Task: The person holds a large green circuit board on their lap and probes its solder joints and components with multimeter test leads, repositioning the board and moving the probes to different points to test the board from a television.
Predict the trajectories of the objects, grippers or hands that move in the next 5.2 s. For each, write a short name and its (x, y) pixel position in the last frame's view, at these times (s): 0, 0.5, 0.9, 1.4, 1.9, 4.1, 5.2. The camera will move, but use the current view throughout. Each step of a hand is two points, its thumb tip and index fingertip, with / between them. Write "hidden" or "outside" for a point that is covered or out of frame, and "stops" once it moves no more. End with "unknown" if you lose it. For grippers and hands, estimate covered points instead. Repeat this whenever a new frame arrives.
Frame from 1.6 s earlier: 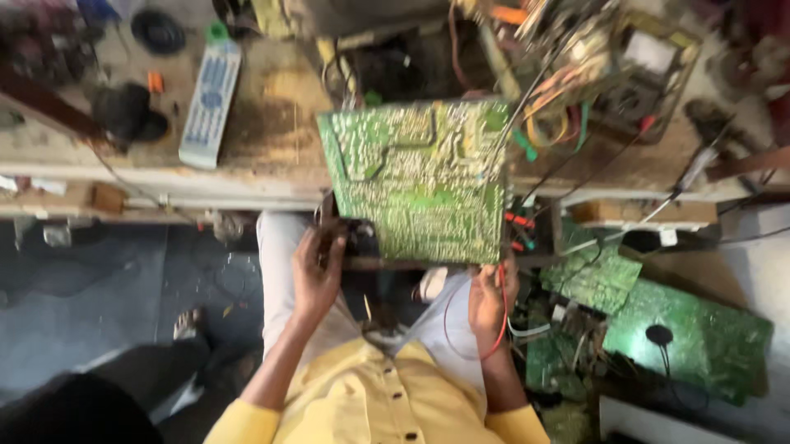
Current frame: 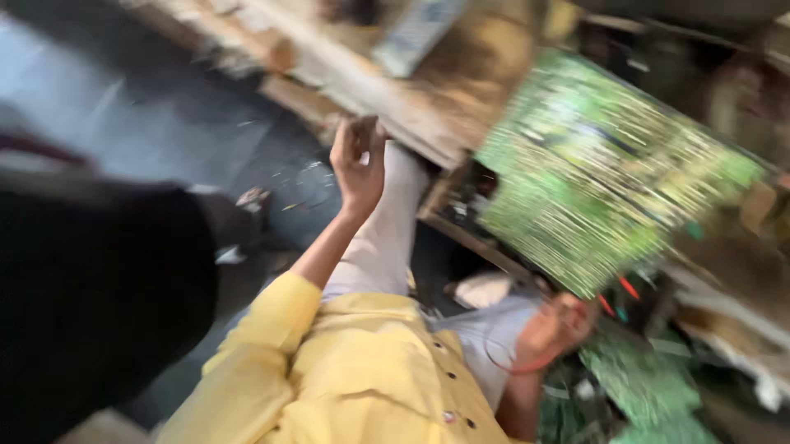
red and black multimeter probes: (565, 323) (556, 327) (584, 330) (692, 371) (614, 393) hidden outside
right hand: (562, 295)/(590, 280) (589, 314)/(586, 316) (573, 332)/(580, 319) (720, 334)/(724, 331) (612, 363)/(624, 351) outside outside

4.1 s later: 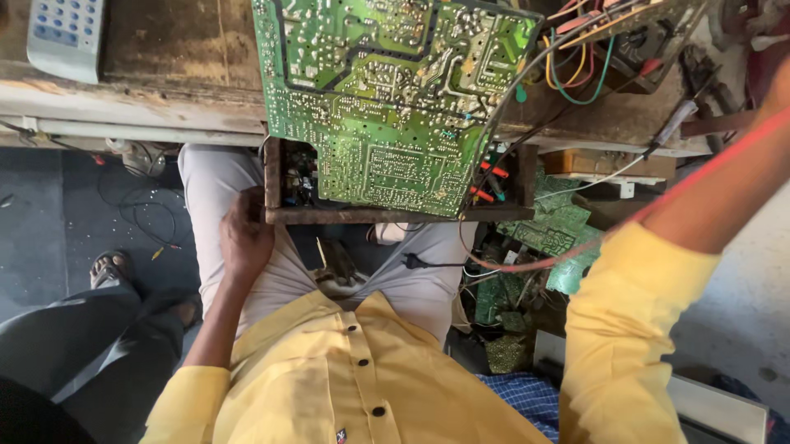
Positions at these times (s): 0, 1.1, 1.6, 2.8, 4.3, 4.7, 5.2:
large green TV circuit board: (389, 92) (389, 92) (408, 95) stops
red and black multimeter probes: hidden (687, 224) (516, 202) (504, 188) (505, 195) (499, 194) (497, 200)
left hand: (270, 210)/(266, 188) (265, 210)/(262, 198) (344, 210)/(318, 186) (352, 205)/(327, 182) stops
right hand: (713, 18)/(725, 13) (666, 227)/(682, 206) (485, 211)/(495, 193) (471, 197)/(476, 180) (479, 196)/(485, 180) (472, 196)/(478, 179) (471, 198)/(477, 181)

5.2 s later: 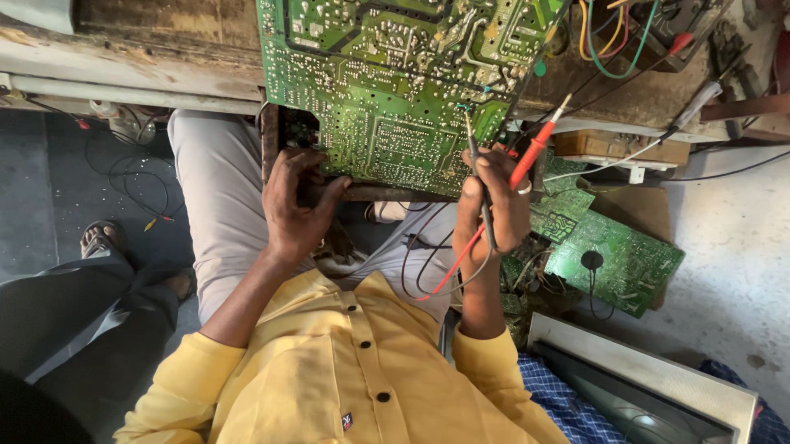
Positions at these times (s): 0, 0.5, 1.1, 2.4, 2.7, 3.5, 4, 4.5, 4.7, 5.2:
large green TV circuit board: (405, 68) (402, 69) (396, 72) (401, 69) (402, 68) (424, 73) (421, 80) (416, 79) stops
red and black multimeter probes: (500, 181) (498, 180) (518, 169) (511, 172) (532, 174) (585, 179) (574, 180) (567, 186) stops
left hand: (346, 179)/(318, 156) (346, 179)/(317, 157) (341, 179)/(314, 157) (343, 179)/(316, 157) (355, 189)/(330, 167) (395, 207)/(369, 190) (393, 204)/(362, 199) (389, 203)/(358, 198) stops
right hand: (472, 178)/(479, 160) (474, 177)/(481, 158) (494, 176)/(501, 153) (493, 175)/(494, 156) (499, 181)/(521, 159) (558, 194)/(578, 174) (545, 194)/(563, 172) (533, 200)/(550, 175) stops

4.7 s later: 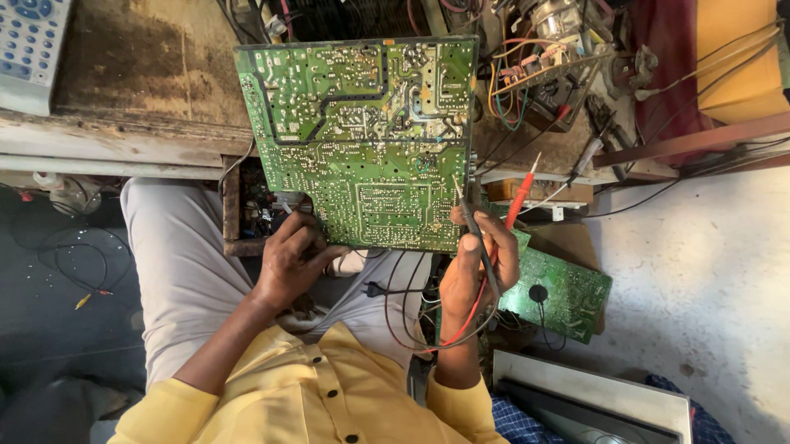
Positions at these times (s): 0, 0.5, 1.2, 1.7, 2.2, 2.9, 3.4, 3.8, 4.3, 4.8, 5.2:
large green TV circuit board: (360, 142) (360, 143) (372, 141) stops
red and black multimeter probes: (494, 223) (494, 225) (503, 221) (500, 217) (496, 205) (487, 203) stops
right hand: (469, 239)/(481, 216) (469, 240)/(481, 216) (483, 237)/(499, 208) (472, 221)/(489, 199) (464, 206)/(476, 189) (454, 199)/(463, 188) (457, 201)/(466, 188) (454, 199)/(464, 187) (459, 201)/(466, 186) stops

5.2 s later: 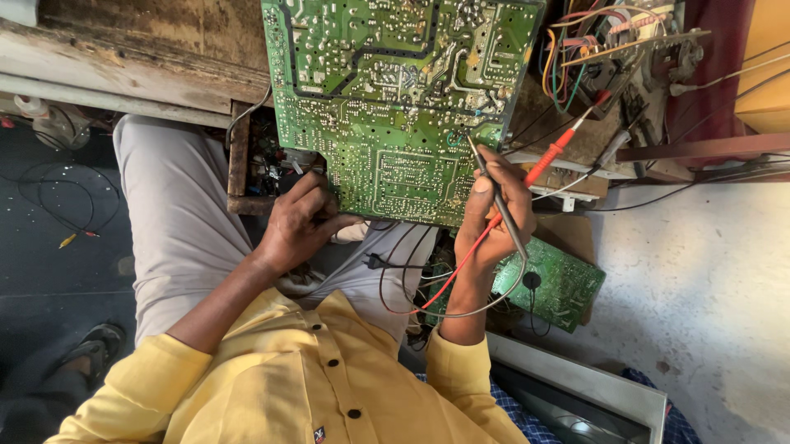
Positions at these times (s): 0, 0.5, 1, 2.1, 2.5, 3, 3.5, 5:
red and black multimeter probes: (512, 187) (511, 186) (509, 185) (512, 185) (524, 183) (515, 180) (504, 187) (527, 163)
right hand: (483, 179)/(493, 165) (481, 178)/(491, 165) (480, 176)/(489, 165) (481, 176)/(492, 164) (488, 174)/(499, 164) (483, 170)/(494, 161) (473, 173)/(484, 165) (494, 151)/(500, 146)

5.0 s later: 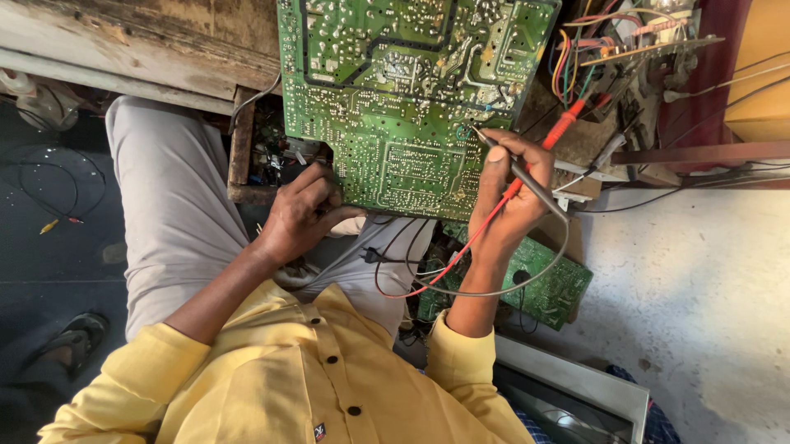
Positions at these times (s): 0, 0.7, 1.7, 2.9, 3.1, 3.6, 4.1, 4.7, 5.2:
red and black multimeter probes: (531, 162) (529, 162) (539, 162) (533, 165) (532, 164) (521, 165) (516, 171) (494, 179) (502, 182)
right hand: (498, 149)/(504, 144) (497, 150)/(503, 145) (503, 148)/(508, 143) (501, 156)/(507, 151) (499, 157)/(506, 149) (491, 154)/(495, 148) (484, 158)/(492, 150) (463, 160)/(470, 154) (468, 164)/(478, 159)

